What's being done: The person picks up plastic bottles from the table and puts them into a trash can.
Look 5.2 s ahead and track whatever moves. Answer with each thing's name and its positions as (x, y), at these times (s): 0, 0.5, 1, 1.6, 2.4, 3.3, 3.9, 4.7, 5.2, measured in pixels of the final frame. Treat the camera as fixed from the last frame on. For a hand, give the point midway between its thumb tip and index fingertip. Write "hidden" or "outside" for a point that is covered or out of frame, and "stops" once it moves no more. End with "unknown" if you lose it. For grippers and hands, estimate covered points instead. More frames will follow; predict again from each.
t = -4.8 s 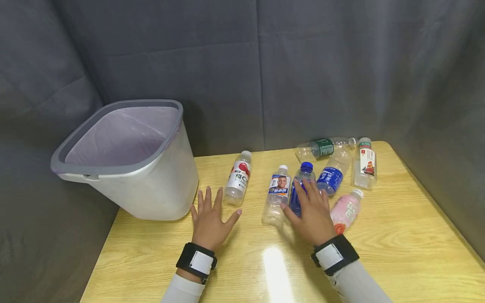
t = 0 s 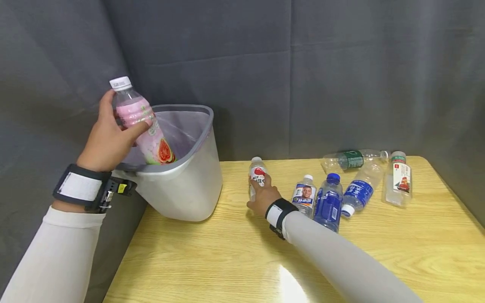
white label bottle with red fruit picture: (258, 178) (265, 178) (265, 210) (263, 228) (177, 166) (115, 127) hidden hidden hidden
clear bottle with man's portrait label: (303, 197) (303, 197) (303, 197) (303, 197) (303, 197) (305, 194) (300, 199) (276, 224) (277, 228)
left hand: (139, 107) (159, 129) (248, 204) (255, 209) (183, 159) (119, 124) (112, 120) (245, 204) (252, 208)
right hand: (251, 188) (266, 183) (282, 225) (277, 241) (284, 210) (288, 210) (293, 212) (276, 248) (274, 253)

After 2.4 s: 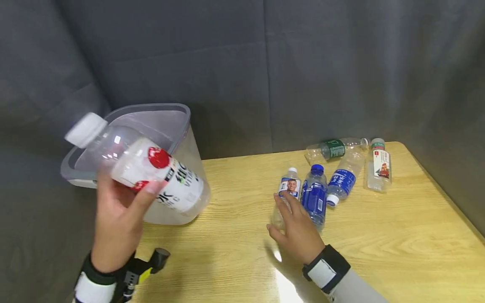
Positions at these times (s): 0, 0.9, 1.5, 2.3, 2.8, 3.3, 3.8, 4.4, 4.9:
white label bottle with red fruit picture: (148, 171) (77, 130) hidden hidden hidden hidden hidden hidden hidden
clear bottle with man's portrait label: (288, 192) (289, 189) (284, 195) (257, 227) (258, 232) (228, 205) (81, 126) (78, 131) (97, 149)
left hand: (154, 163) (81, 127) (71, 123) (229, 204) (236, 207) (207, 189) (73, 120) (75, 118) (69, 114)
right hand: (270, 207) (275, 206) (279, 207) (262, 248) (261, 254) (283, 223) (309, 199) (307, 203) (308, 203)

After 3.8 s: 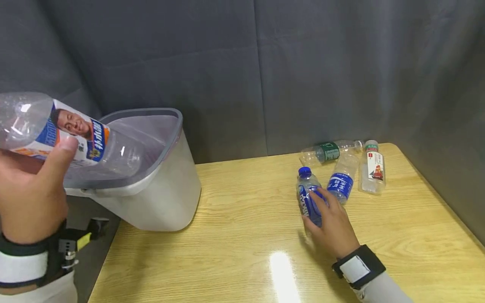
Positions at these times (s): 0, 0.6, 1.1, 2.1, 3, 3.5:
clear bottle with man's portrait label: (68, 135) (68, 139) (89, 156) hidden hidden hidden
blue bottle with blue cap: (312, 200) (310, 200) (309, 201) (256, 233) (245, 227) hidden
left hand: (61, 128) (66, 125) (61, 121) (242, 207) (230, 201) unknown
right hand: (304, 202) (302, 206) (303, 206) (262, 244) (268, 233) unknown

